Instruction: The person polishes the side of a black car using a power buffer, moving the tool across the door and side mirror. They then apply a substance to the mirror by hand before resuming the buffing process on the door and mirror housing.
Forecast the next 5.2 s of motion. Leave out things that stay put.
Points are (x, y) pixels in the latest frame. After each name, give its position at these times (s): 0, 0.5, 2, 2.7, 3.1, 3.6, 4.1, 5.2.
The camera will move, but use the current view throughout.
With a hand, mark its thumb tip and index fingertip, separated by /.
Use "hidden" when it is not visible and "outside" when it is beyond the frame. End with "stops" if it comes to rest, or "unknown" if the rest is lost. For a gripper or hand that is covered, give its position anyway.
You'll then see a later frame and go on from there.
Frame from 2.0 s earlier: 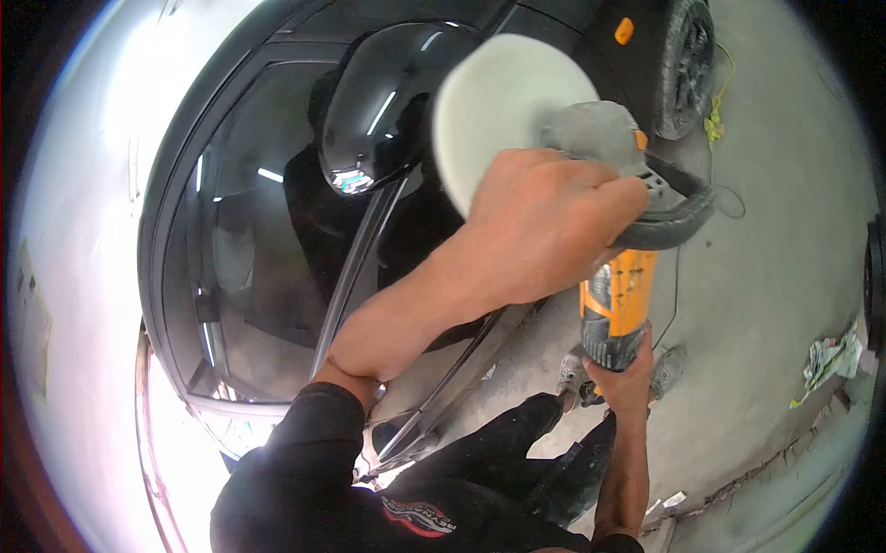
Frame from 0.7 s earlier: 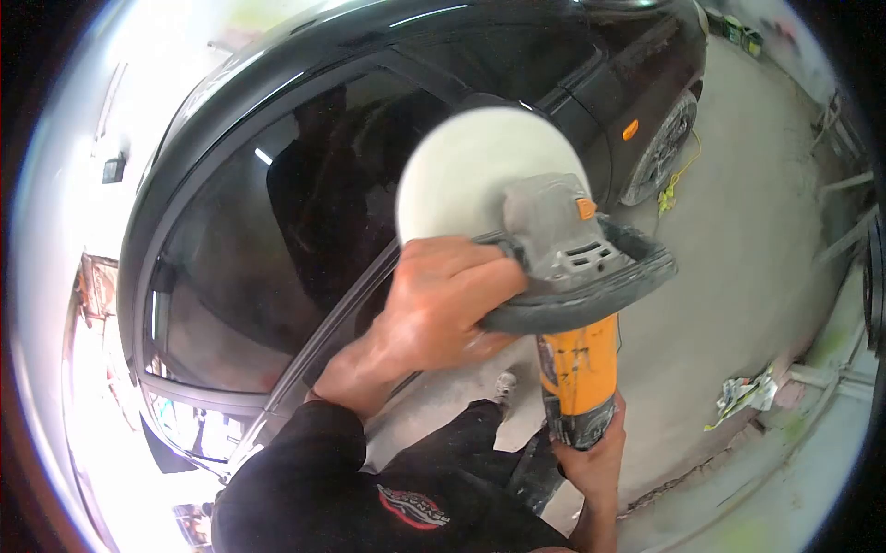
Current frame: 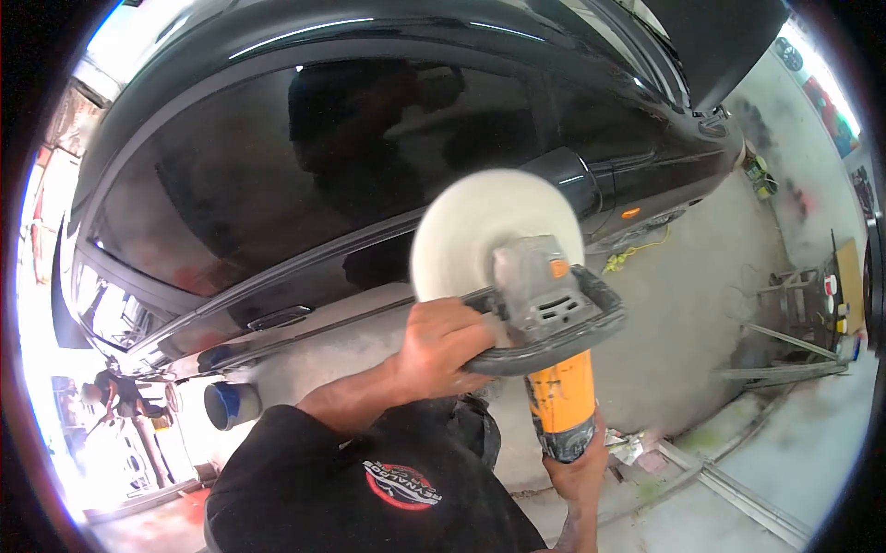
orange power buffer with white pad: (534, 290) (582, 251) (600, 245) (633, 260) (607, 252) (656, 222) (653, 170) (656, 152)
left hand: (495, 361)/(488, 346) (557, 308)/(528, 286) (592, 293)/(575, 294) (664, 305)/(659, 299) (656, 282)/(651, 297) (724, 215)/(736, 221) (711, 160)/(708, 142) (685, 123)/(676, 117)
right hand: (551, 451)/(593, 405) (603, 436)/(646, 384) (653, 408)/(681, 349) (672, 393)/(685, 341) (681, 363)/(684, 299) (715, 303)/(688, 259) (725, 257)/(694, 233) (733, 231)/(707, 217)

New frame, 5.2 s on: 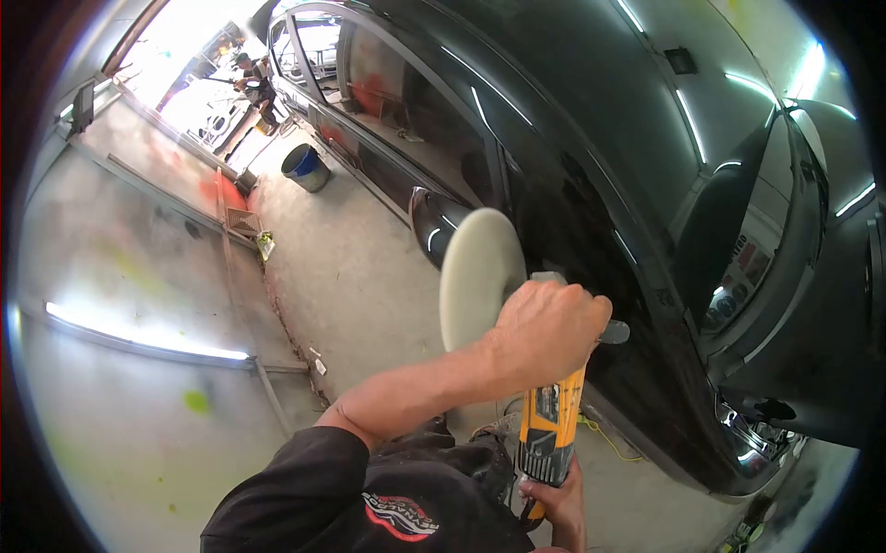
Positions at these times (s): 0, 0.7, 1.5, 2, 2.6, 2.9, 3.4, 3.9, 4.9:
orange power buffer with white pad: (543, 329) (545, 333) (543, 336) (505, 376) (540, 373) (517, 341) (504, 319) (499, 323) (501, 337)
left hand: (584, 343)/(578, 323) (585, 326)/(580, 312) (581, 355)/(573, 334) (481, 505)/(475, 467) (435, 440)/(444, 423) (408, 372)/(413, 353) (395, 344)/(400, 325) (409, 349)/(410, 332) (428, 364)/(426, 347)
right hand: (522, 484)/(544, 449) (526, 484)/(543, 456) (527, 495)/(554, 461) (512, 513)/(565, 473) (505, 487)/(562, 486) (487, 466)/(540, 470) (485, 451)/(525, 455) (487, 455)/(526, 452) (503, 469)/(540, 457)

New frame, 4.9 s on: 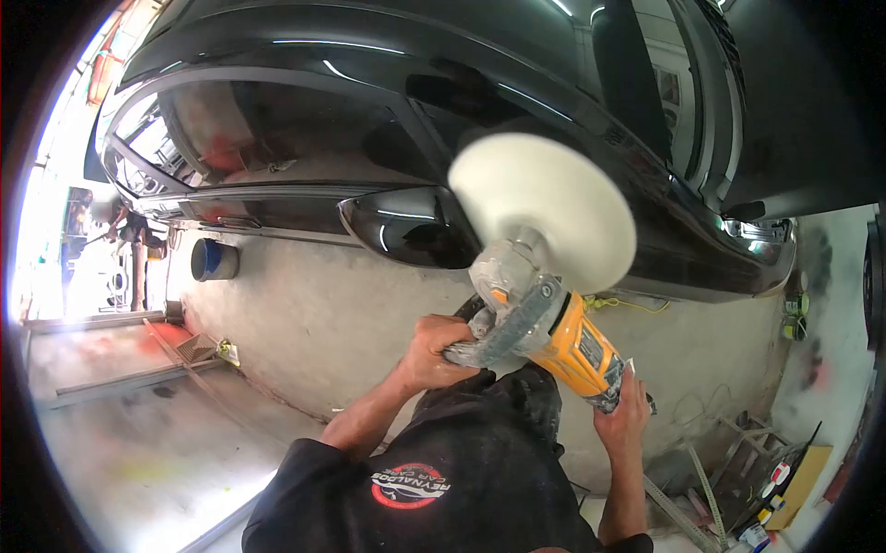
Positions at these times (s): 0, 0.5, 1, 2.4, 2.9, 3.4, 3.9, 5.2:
orange power buffer with white pad: (522, 286) (520, 278) (539, 326) (528, 276) (532, 286) (546, 325) (520, 361) (437, 343)
left hand: (481, 361)/(467, 348) (481, 357)/(467, 347) (501, 388)/(496, 374) (488, 348)/(471, 340) (493, 344)/(478, 336) (507, 386)/(499, 374) (501, 407)/(494, 400) (378, 376)/(373, 364)
right hand: (600, 396)/(627, 364) (603, 391)/(631, 355) (584, 435)/(615, 405) (601, 388)/(623, 360) (600, 390)/(618, 365) (609, 430)/(631, 397) (582, 446)/(604, 405) (468, 423)/(488, 390)

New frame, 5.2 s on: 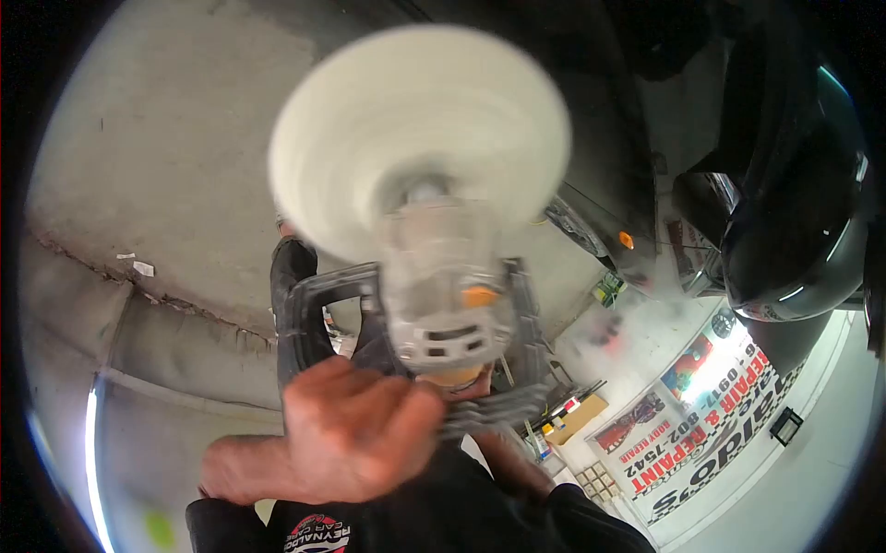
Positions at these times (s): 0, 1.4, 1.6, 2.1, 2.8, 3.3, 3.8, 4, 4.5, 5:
orange power buffer with white pad: (436, 263) (618, 239) (627, 234) (647, 227) (616, 231) (640, 236) (621, 262) (611, 271) (621, 252) (620, 270)
left hand: (415, 416)/(416, 400) (581, 409)/(596, 424) (585, 406)/(605, 421) (615, 413)/(618, 424) (609, 414)/(602, 410) (623, 412)/(613, 417) (587, 429)/(608, 414) (582, 437)/(606, 423) (609, 432)/(630, 422) (598, 521)/(629, 534)
right hand: (424, 380)/(456, 331) (437, 351)/(476, 303) (439, 348)/(478, 300) (438, 343)/(476, 297) (439, 337)/(476, 295) (443, 340)/(479, 299) (448, 340)/(481, 301) (451, 337)/(485, 298) (483, 330)/(516, 291) (492, 343)/(550, 302)

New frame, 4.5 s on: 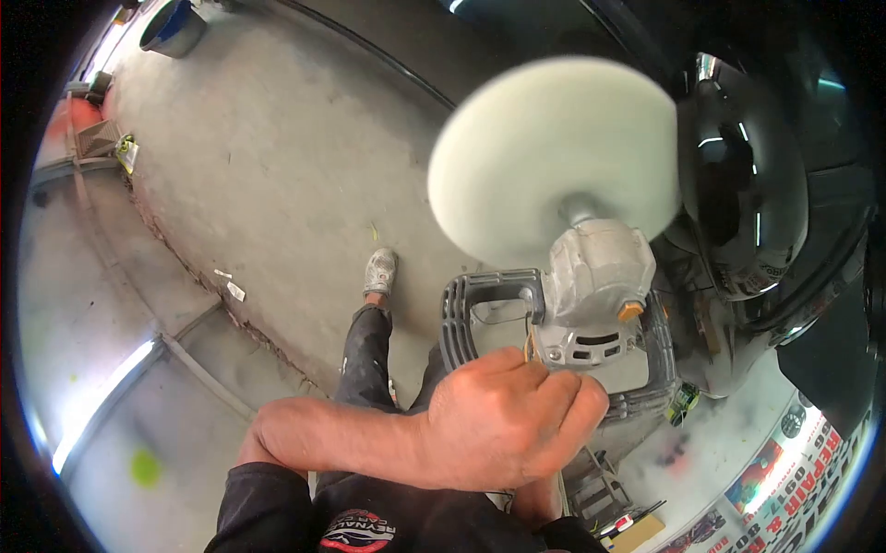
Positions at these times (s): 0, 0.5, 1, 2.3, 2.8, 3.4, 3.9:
orange power buffer with white pad: (592, 274) (551, 257) (341, 439) (220, 455) (261, 461) (228, 234) (234, 89)
black car side mirror: (741, 180) (741, 180) (741, 180) (713, 171) (737, 234) (712, 263) (712, 263)
left hand: (551, 411)/(566, 392) (510, 493)/(519, 485) (357, 510)/(333, 492) (235, 471)/(234, 459) (282, 478)/(278, 462) (237, 293)/(236, 271) (153, 117)/(181, 94)
right hand: (492, 364)/(529, 337) (500, 379)/(551, 341) (477, 458)/(467, 402) (751, 105)/(793, 75) (685, 317)/(722, 308) (386, 326)/(433, 269) (224, 222)/(316, 177)

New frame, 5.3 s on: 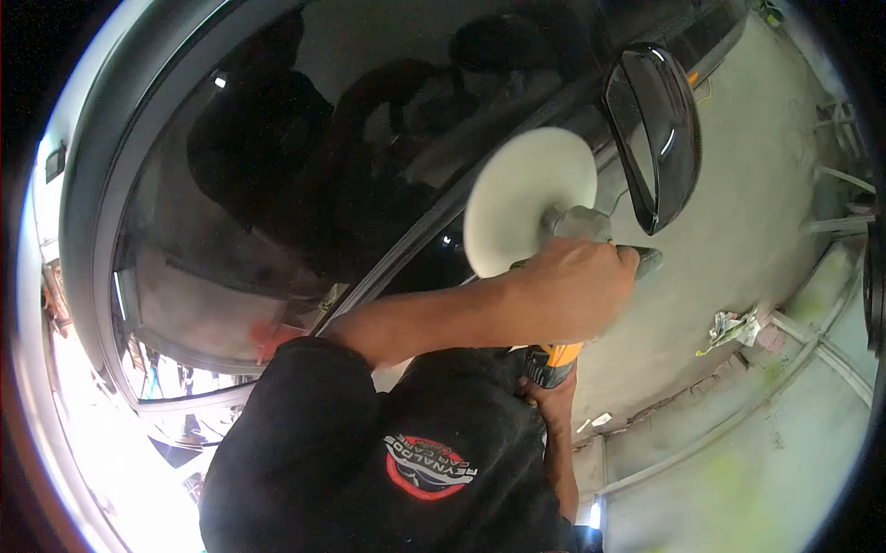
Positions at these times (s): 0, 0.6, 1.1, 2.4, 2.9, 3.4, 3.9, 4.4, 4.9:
orange power buffer with white pad: (570, 246) (580, 251) (585, 250) (587, 249) (573, 278) (584, 355) (647, 369) (673, 378) (730, 327)
left hand: (602, 301)/(610, 269) (610, 314)/(609, 303) (613, 327)/(619, 318) (610, 336)/(612, 327) (582, 379)/(586, 366) (536, 543)/(551, 540) (594, 512)/(636, 523) (651, 494)/(664, 498) (694, 414)/(759, 396)
right hand: (521, 380)/(558, 348) (515, 379)/(557, 347) (509, 378)/(549, 347) (484, 375)/(520, 340) (506, 399)/(545, 366) (523, 448)/(578, 416) (551, 459)/(614, 416) (571, 480)/(623, 444) (579, 437)/(659, 377)

